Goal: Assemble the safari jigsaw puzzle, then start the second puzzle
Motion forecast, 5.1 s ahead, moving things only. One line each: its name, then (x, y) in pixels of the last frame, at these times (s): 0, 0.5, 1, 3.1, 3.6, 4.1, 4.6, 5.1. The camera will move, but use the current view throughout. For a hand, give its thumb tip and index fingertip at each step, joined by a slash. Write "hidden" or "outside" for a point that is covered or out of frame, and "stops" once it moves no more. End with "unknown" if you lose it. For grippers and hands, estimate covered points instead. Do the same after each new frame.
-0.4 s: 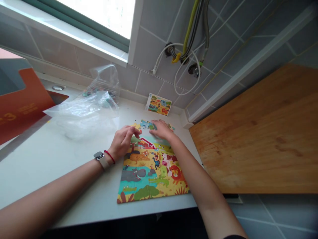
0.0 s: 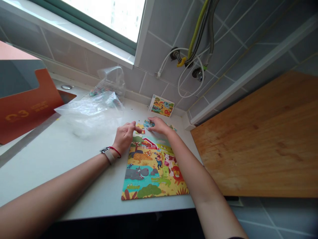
blue elephant puzzle piece: (148, 124) (147, 123) (158, 125) (174, 154) stops
right hand: (147, 130)/(146, 119) (149, 129)/(147, 121) (159, 124)/(160, 117) (180, 149)/(177, 148) (177, 159)/(174, 151) (177, 160)/(175, 153) (187, 143)/(183, 146) (192, 142)/(188, 146)

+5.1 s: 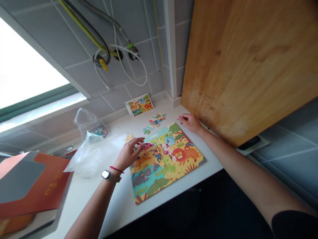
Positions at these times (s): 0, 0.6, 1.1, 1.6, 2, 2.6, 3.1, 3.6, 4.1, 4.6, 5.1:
teal and green puzzle piece: (148, 129) (148, 126) (154, 129) (165, 129) (165, 130) (169, 131) (170, 130) (166, 131) stops
left hand: (143, 143)/(145, 141) (150, 132)/(147, 122) (159, 124)/(153, 125) (164, 126)/(161, 129) (165, 128)/(162, 129) (166, 141)/(169, 136) (170, 140)/(171, 135) (159, 131)/(160, 130) (157, 125)/(157, 116) (155, 125)/(157, 115) (152, 130)/(153, 118)
right hand: (177, 117)/(179, 123) (178, 117)/(180, 123) (177, 118)/(178, 123) (175, 118)/(178, 124) (174, 122)/(175, 124) (174, 128)/(173, 126) (174, 128)/(173, 126) (177, 123)/(173, 123) stops

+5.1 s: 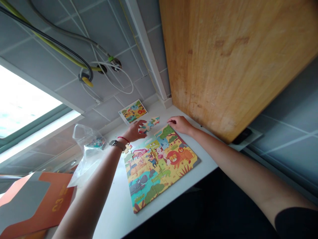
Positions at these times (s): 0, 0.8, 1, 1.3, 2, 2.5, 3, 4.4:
pastel striped puzzle piece: (144, 127) (132, 148) (130, 148) (132, 150) (133, 145) stops
blue and sky puzzle piece: hidden (144, 152) (142, 152) (144, 152) (155, 150) (157, 151) (152, 144) (154, 142)
left hand: (146, 135)/(146, 123) (139, 154)/(133, 140) (135, 153)/(129, 139) (130, 151)/(129, 141) (141, 153)/(143, 151) (147, 157)/(150, 153) (145, 155)/(147, 150) (153, 158)/(153, 147)
right hand: (169, 124)/(166, 124) (167, 125)/(166, 125) (154, 137)/(154, 136) (143, 159)/(141, 147) (157, 153)/(147, 142) (159, 155)/(150, 146) (154, 146)/(147, 140) (159, 141)/(156, 138)

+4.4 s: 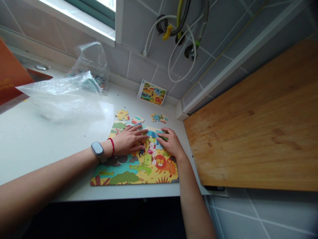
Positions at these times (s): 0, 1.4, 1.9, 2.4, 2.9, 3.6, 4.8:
blue and yellow puzzle piece: (157, 118) (157, 118) (157, 118) (157, 118) (156, 116) (155, 117) (161, 130)
left hand: (145, 147)/(149, 138) (140, 130)/(139, 129) (135, 127)/(137, 114) (139, 127)/(139, 126) (137, 126)/(137, 123) (134, 122)/(133, 122) (136, 127)/(138, 125)
right hand: (157, 138)/(156, 134) (169, 129)/(167, 129) (169, 130)/(166, 129) (166, 127)/(164, 126) (151, 120)/(154, 112) (153, 120)/(154, 113) (168, 123)/(168, 122)

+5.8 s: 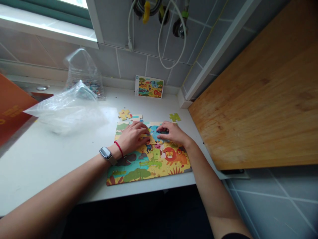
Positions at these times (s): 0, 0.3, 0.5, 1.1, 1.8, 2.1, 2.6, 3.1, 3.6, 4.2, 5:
green foliage puzzle piece: (175, 118) (175, 118) (175, 118) (175, 118) (175, 118) (175, 118) (175, 118) (175, 118) (175, 117) (166, 118) (164, 127)
left hand: (150, 137)/(149, 136) (150, 137)/(149, 136) (150, 137)/(150, 137) (149, 142)/(151, 141) (147, 145)/(150, 141) (149, 145)/(151, 143) (150, 144)/(154, 141) (151, 149)/(156, 146) (152, 147)/(156, 146) (151, 142)/(154, 141) (149, 141)/(151, 140)
right hand: (157, 137)/(156, 132) (157, 137)/(155, 132) (157, 137)/(154, 132) (157, 137)/(155, 132) (158, 137)/(154, 130) (157, 137)/(154, 129) (169, 119)/(166, 119) (180, 117)/(179, 112) (171, 119)/(176, 113) (167, 119)/(166, 115) (159, 139)/(156, 127)

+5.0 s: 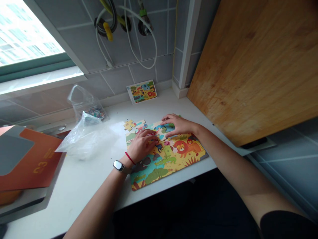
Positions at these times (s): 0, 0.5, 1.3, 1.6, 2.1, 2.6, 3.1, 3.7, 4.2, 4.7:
green foliage puzzle piece: (166, 124) (168, 124) (161, 125) (157, 128) (156, 130) (157, 128) (156, 128) (157, 128) (158, 125) (159, 125)
left hand: (157, 141)/(159, 140) (157, 141)/(159, 139) (124, 120)/(128, 119) (124, 121)/(131, 120) (144, 129)/(147, 127) (158, 142)/(157, 131) (159, 144)/(158, 134) (142, 130)/(139, 119) (148, 135)/(145, 124) (169, 153)/(170, 148)
right hand: (166, 136)/(160, 126) (166, 135)/(164, 127) (162, 124)/(164, 124) (160, 129)/(160, 126) (160, 128)/(157, 126) (161, 125)/(159, 125) (161, 141)/(155, 131) (163, 143)/(157, 135) (165, 126)/(162, 124) (164, 126)/(162, 122)

